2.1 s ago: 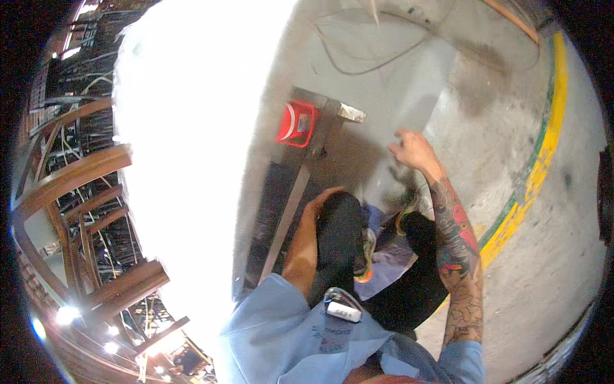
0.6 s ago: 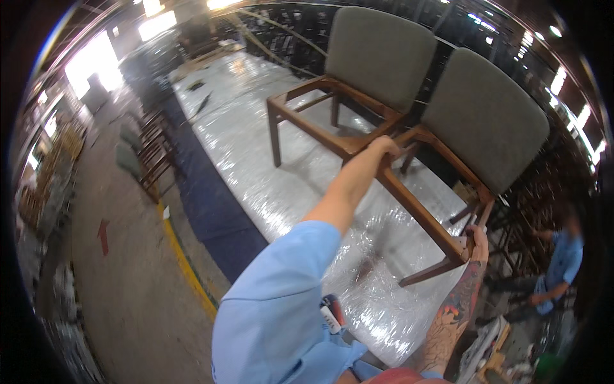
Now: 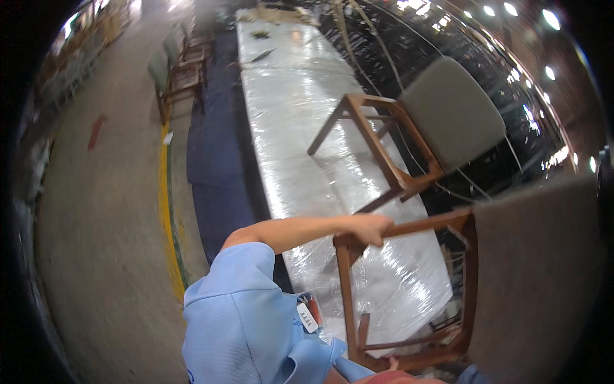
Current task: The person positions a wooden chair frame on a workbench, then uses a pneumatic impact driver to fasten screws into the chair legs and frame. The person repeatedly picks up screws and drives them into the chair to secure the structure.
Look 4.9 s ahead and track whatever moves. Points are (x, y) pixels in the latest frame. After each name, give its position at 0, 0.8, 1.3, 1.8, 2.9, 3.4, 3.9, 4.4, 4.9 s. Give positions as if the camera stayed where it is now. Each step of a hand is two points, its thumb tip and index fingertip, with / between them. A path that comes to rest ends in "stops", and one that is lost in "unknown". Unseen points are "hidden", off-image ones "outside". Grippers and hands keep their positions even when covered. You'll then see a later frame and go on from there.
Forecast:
wooden chair frame with grey backrest: (460, 288) (525, 207) (465, 77) (401, 58) (327, 22) (327, 23) (314, 4) (326, 0) (326, 0)
left hand: (379, 245)/(386, 232) (165, 170)/(197, 117) (213, 14)/outside outside outside (283, 1)/(282, 7) (245, 67)/(239, 68) (268, 62)/(266, 60) (266, 64)/(268, 63)
right hand: (391, 357)/(398, 351) (359, 326)/(377, 312) (346, 144)/(340, 133) (362, 109)/(361, 108) (340, 19)/(335, 29) (332, 15)/(328, 26) (337, 17)/(332, 28) stops

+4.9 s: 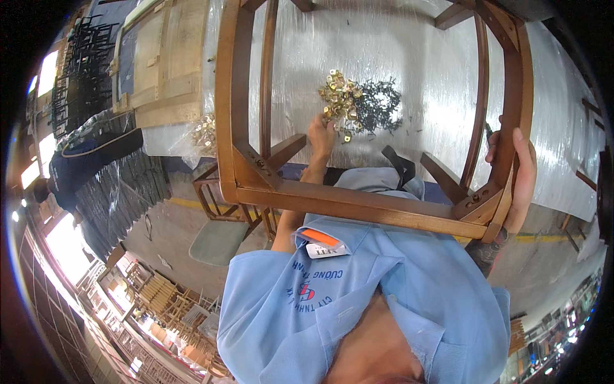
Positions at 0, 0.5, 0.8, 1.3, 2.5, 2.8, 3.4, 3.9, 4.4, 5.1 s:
small brass bracket: hidden hidden hidden hidden outside outside (232, 3) stops
small brass bracket: hidden hidden hidden hidden hidden hidden (226, 63) hidden hidden (303, 90)
left hand: (331, 122)/(325, 117) (332, 120)/(329, 121) (336, 165)/(333, 162) (254, 133)/(255, 130) (251, 4)/(243, 0) outside (192, 50)/(219, 33) (200, 135)/(231, 102) (239, 110)/(269, 72) (301, 80)/(302, 66)
right hand: (518, 126)/(499, 123) (511, 112)/(498, 116) (524, 117)/(509, 101) (366, 142)/(373, 124) (355, 166)/(371, 163) (355, 166)/(370, 165) (337, 162)/(345, 153) (246, 146)/(245, 128) (282, 138)/(256, 118) (342, 86)/(339, 85)

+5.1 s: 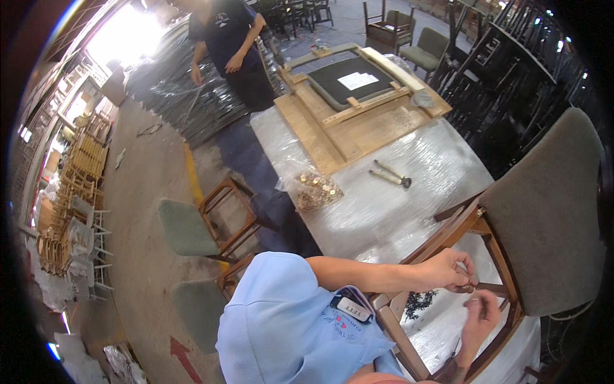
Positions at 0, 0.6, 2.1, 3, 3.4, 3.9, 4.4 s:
small brass bracket: (468, 286) (453, 301) (521, 325) (528, 307) stops
left hand: (469, 280)/(471, 274) (457, 296)/(455, 294) (357, 322)/(341, 324) (403, 303)/(420, 297) (411, 297)/(413, 296) (423, 285)/(420, 290) (425, 288)/(424, 291)
right hand: (474, 298)/(474, 297) (513, 276)/(508, 276) (516, 325)/(520, 321) (501, 332)/(494, 333) (450, 368)/(452, 371) (436, 366)/(441, 367) (433, 358)/(437, 368)

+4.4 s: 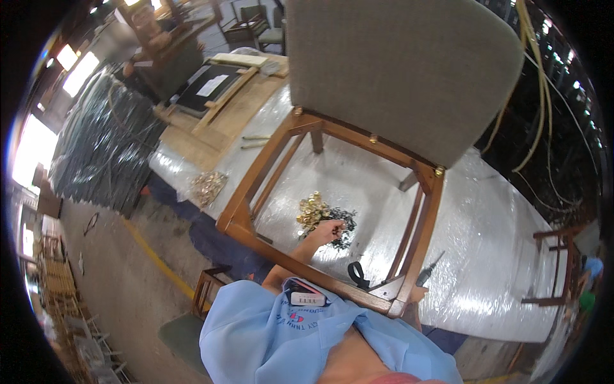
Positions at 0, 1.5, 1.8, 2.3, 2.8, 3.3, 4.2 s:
grey pneumatic screwdriver: (425, 276) (473, 274) (493, 275) (355, 271) (261, 251) (246, 239) (253, 190)
handful of black screws: (339, 230) hidden hidden (230, 240) (199, 174) (208, 147) hidden
left hand: (343, 221)/(343, 224) (315, 271)/(316, 265) (263, 279)/(267, 275) (220, 218)/(225, 211) (194, 144)/(203, 143) (216, 125)/(225, 121) (293, 115)/(300, 126)
right hand: (412, 283)/(424, 289) (483, 292)/(478, 261) (504, 293)/(511, 256) (378, 264)/(364, 292) (261, 233)/(243, 256) (235, 225)/(217, 238) (269, 162)/(257, 173)

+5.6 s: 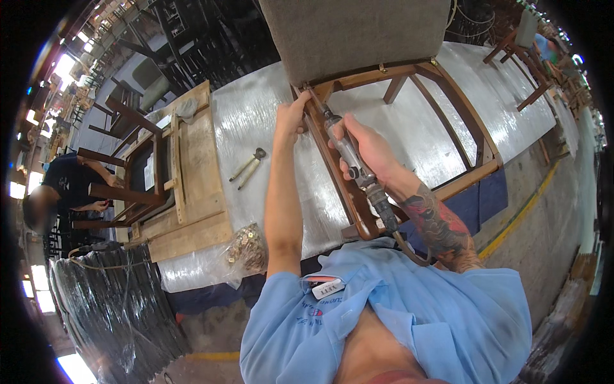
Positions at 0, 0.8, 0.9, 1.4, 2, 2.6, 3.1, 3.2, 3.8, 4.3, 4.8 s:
grey pneumatic screwdriver: (351, 158) (350, 158) (352, 158) (353, 150) (354, 154) (379, 227) (472, 167) (475, 156) (487, 127) (488, 123) (494, 126)
handful of black screws: hidden hidden hidden hidden hidden hidden hidden hidden (381, 92) (421, 75) (433, 78)
left hand: (308, 92)/(305, 109) (306, 96)/(308, 112) (306, 97)/(307, 112) (308, 92)/(305, 108) (305, 91)/(305, 107) (259, 209)/(262, 205) (276, 126)/(285, 129) (299, 106)/(307, 109) (385, 73)/(385, 74) (418, 48)/(422, 59) (433, 50)/(440, 59)
right hand: (350, 114)/(340, 139) (346, 113)/(335, 136) (348, 112)/(337, 134) (338, 110)/(336, 135) (340, 106)/(337, 130) (378, 188)/(363, 210) (488, 154)/(477, 179) (492, 148)/(482, 169) (500, 117)/(493, 137) (500, 119)/(491, 137) (504, 125)/(493, 140)

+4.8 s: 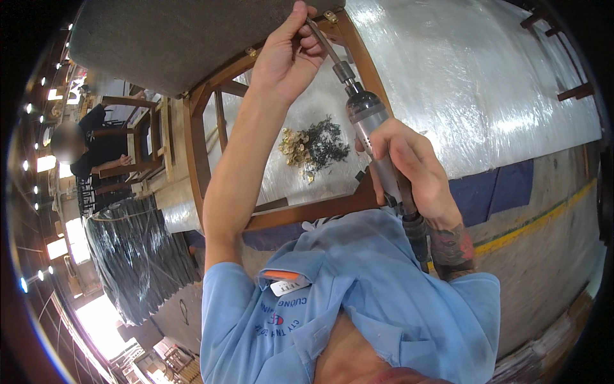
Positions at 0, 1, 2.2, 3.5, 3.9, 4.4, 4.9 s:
grey pneumatic screwdriver: (374, 134) (383, 137) (389, 100) (382, 99) (375, 96) (376, 95) (370, 90)
handful of black screws: (296, 50) hidden hidden hidden hidden hidden (294, 93)
left hand: (294, 5)/(310, 14) (339, 17)/(335, 19) (341, 18)/(339, 21) (342, 21)/(339, 22) (341, 23)/(342, 28) (343, 22)/(342, 24) (289, 79)/(296, 76)
right hand: (399, 135)/(373, 159) (388, 110)/(371, 127) (393, 60)/(377, 75) (388, 55)/(373, 72) (379, 50)/(367, 68) (374, 48)/(361, 65) (370, 47)/(358, 63)

